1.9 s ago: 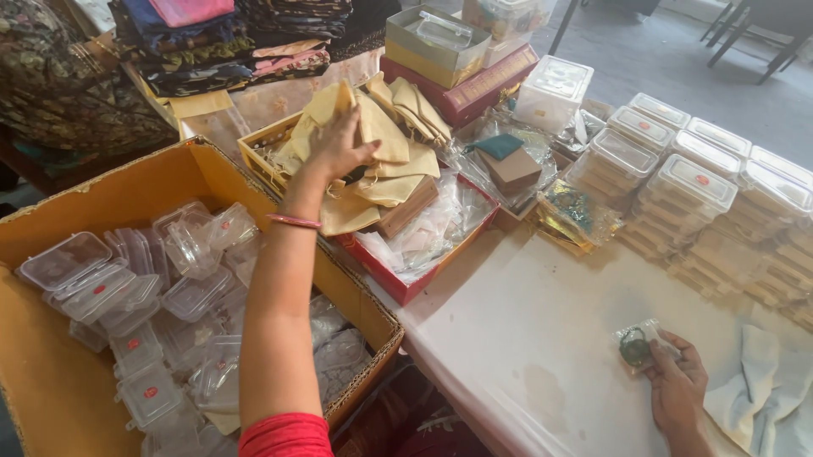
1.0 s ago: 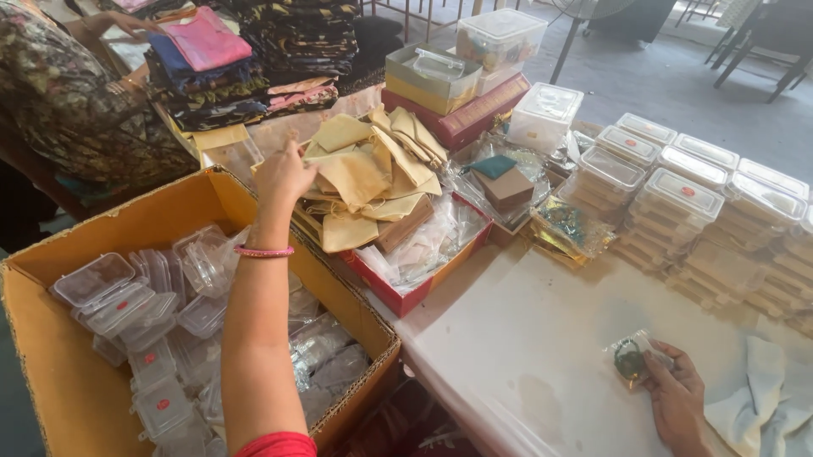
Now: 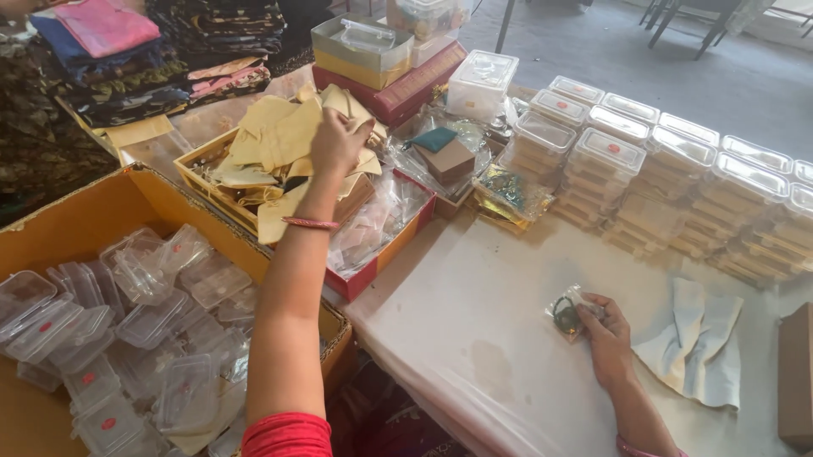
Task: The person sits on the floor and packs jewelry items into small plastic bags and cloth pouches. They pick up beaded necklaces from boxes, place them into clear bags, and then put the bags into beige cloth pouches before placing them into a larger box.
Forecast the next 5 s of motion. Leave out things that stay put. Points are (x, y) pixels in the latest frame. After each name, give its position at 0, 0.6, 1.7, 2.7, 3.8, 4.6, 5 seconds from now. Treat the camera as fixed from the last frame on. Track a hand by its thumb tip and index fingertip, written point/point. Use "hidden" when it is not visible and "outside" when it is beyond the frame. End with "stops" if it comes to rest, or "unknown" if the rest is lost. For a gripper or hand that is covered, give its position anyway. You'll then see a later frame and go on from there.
small clear bag with green necklace: (568, 314) (573, 323) (550, 310) hidden hidden hidden hidden
beige cloth pouch: (338, 104) (506, 262) (530, 261) (530, 261) (545, 272) (530, 299) (526, 303)
left hand: (374, 128)/(346, 123) (552, 301)/(557, 284) (531, 303)/(551, 292) (537, 307)/(557, 295) (542, 271)/(548, 262) (528, 276)/(528, 271) (530, 278)/(528, 278)
right hand: (582, 308)/(581, 296) (581, 316)/(592, 319) (549, 324)/(557, 310) (524, 333)/(530, 314) (569, 253)/(598, 226) (554, 292)/(554, 285) (544, 286)/(545, 275)

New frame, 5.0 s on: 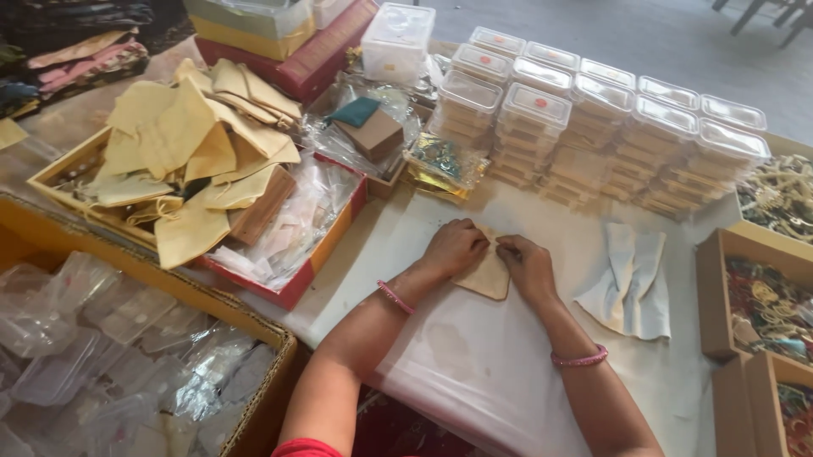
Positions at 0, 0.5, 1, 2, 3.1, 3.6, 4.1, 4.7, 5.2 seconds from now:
beige cloth pouch: (485, 269) (483, 267) (482, 272) (492, 266) (503, 254) (503, 251) (513, 245) (521, 250) (518, 255)
left hand: (486, 244)/(483, 243) (480, 244)/(475, 219) (481, 252)/(475, 236) (476, 245)/(481, 242) (497, 252)/(495, 240) (427, 176)/(425, 166) (115, 338)/(71, 325) outside (40, 443)/outside
right hand: (500, 250)/(499, 239) (502, 255)/(523, 229) (512, 265)/(514, 256) (520, 269)/(514, 262) (501, 259)/(504, 242) (511, 251)/(509, 249) (522, 248)/(525, 245) (529, 249)/(530, 247) (528, 254)/(525, 247)

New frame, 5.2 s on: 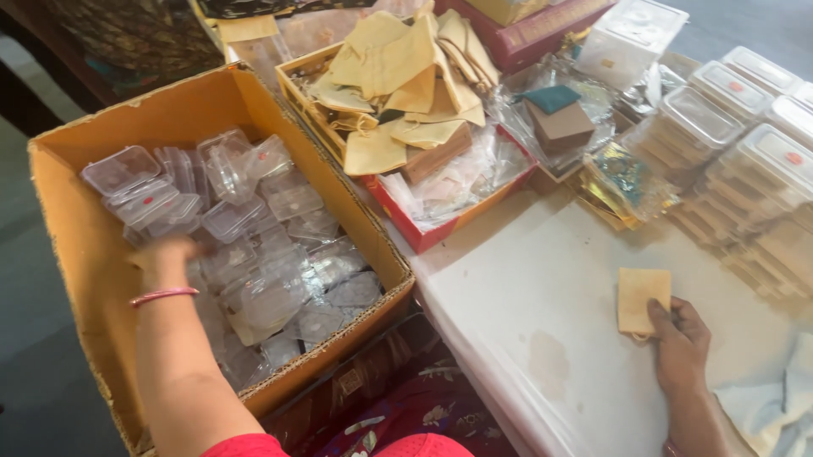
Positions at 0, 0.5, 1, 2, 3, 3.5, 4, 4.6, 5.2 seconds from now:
beige cloth pouch: (643, 301) (655, 293) (727, 291) (643, 284) (617, 300) (620, 295) (627, 293) hidden hidden
clear plastic box with red sticker: hidden (515, 203) (623, 285) (613, 289) (634, 291) (648, 287) (640, 292) (632, 299) (639, 285)
left hand: (206, 255)/(182, 234) (500, 241)/(513, 180) (613, 302)/(651, 253) (596, 309)/(620, 255) (587, 301)/(639, 271) (611, 308)/(620, 287) (612, 282)/(621, 271) (609, 306)/(629, 275) (619, 291)/(640, 266)
right hand: (655, 305)/(655, 297) (663, 305)/(665, 307) (700, 306)/(706, 295) (649, 312)/(646, 305) (649, 310)/(641, 292) (637, 304)/(640, 306) (639, 304)/(643, 302) (615, 305)/(644, 288) (641, 301)/(664, 284)

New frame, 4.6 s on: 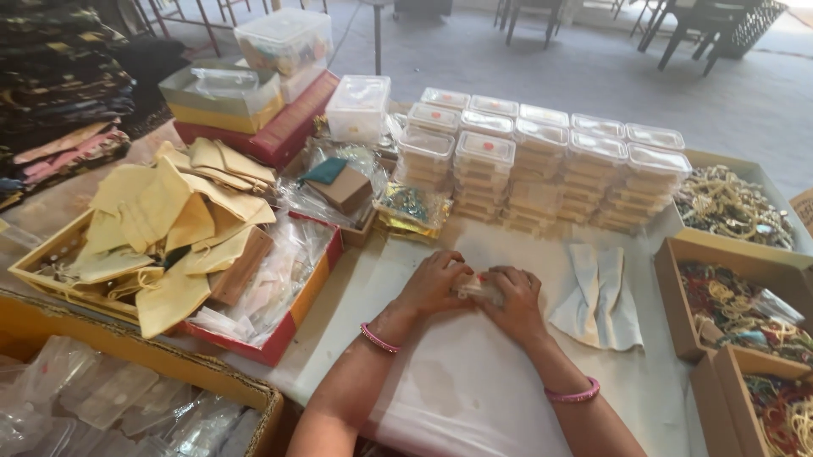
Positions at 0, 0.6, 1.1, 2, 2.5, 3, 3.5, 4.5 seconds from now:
clear plastic box with red sticker: (480, 291) (478, 277) (481, 279) (531, 188) (538, 186) stops
left hand: (472, 304)/(469, 273) (471, 289)/(473, 262) (472, 287)/(478, 263) (469, 297)/(466, 273) stops
right hand: (476, 301)/(484, 276) (489, 286)/(494, 265) (488, 290)/(500, 258) (542, 202)/(543, 187) (558, 223)/(569, 188) outside outside outside

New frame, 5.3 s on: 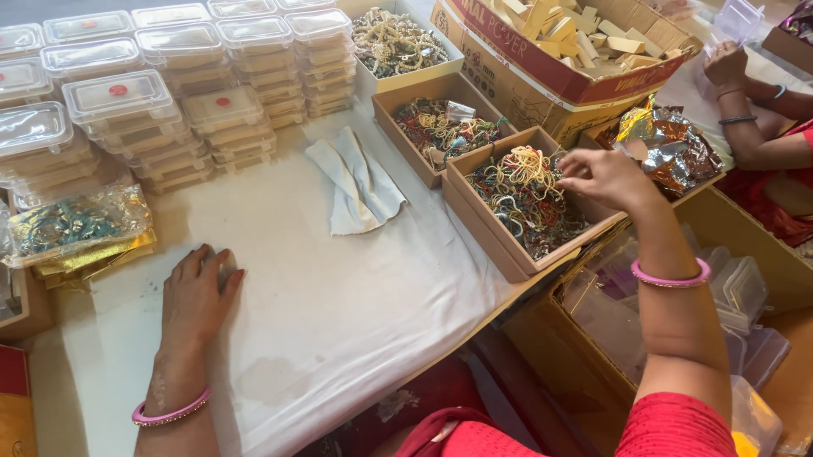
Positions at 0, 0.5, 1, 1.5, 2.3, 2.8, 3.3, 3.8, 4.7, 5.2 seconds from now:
dark brown beaded necklace: hidden hidden (571, 197) (589, 115) (255, 285) (242, 288) (242, 249) (241, 252) (246, 249) (249, 248)
left hand: (239, 275)/(224, 252) (239, 274)/(223, 250) (237, 275)/(220, 253) (237, 275)/(220, 253) (236, 269)/(222, 257) (225, 277)/(218, 263) (256, 273)/(241, 268) (249, 265)/(244, 263) (246, 264)/(243, 264) (243, 259)/(242, 250)
right hand: (559, 186)/(558, 171) (583, 212)/(576, 204) (577, 193)/(577, 189) (633, 54)/(620, 51) (261, 240)/(253, 239) (280, 283)/(248, 282) (260, 251)/(259, 247) (263, 251)/(246, 248) (261, 264)/(257, 252) (267, 260)/(260, 254)

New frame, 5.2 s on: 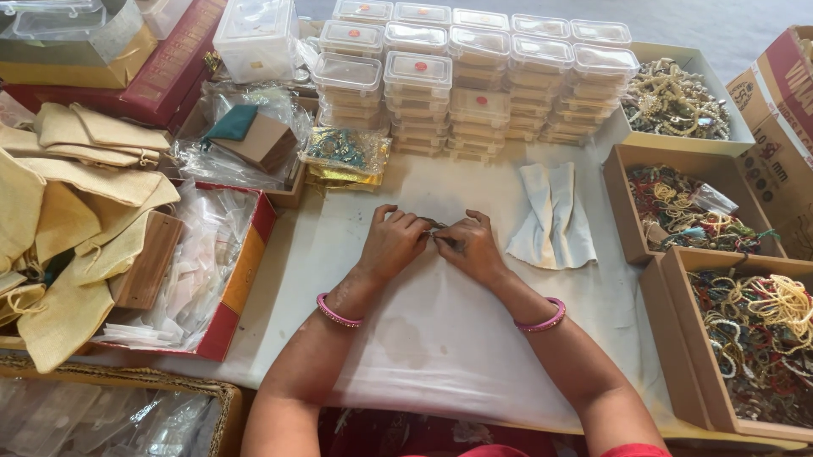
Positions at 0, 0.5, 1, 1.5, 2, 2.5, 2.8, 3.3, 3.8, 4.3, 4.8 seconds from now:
dark brown beaded necklace: (433, 228) (434, 227) (437, 232) (452, 221) (395, 235) (447, 226) (462, 221) (444, 223) (443, 222) (477, 226) (446, 223)
white wiping cloth: (551, 217) (551, 217) (551, 217) (555, 221) (415, 211) (518, 206) (414, 225) (601, 212) (585, 218) stops
left hand: (425, 234)/(428, 227) (429, 238)/(428, 232) (423, 235)/(430, 231) (419, 217)/(417, 210) (378, 227)/(387, 211) (381, 247)/(388, 234) (383, 256)/(377, 242) (376, 237)/(376, 229) (386, 232)/(378, 225) (422, 245)/(421, 228) (425, 220)/(437, 226)
right hand: (440, 245)/(438, 238) (440, 241)/(440, 235) (443, 242)/(441, 234) (506, 199)/(513, 186) (440, 230)/(416, 216) (515, 213)/(509, 207) (440, 250)/(411, 230) (533, 200)/(543, 169) (503, 220)/(504, 215) (439, 243)/(434, 231) (449, 228)/(448, 228)

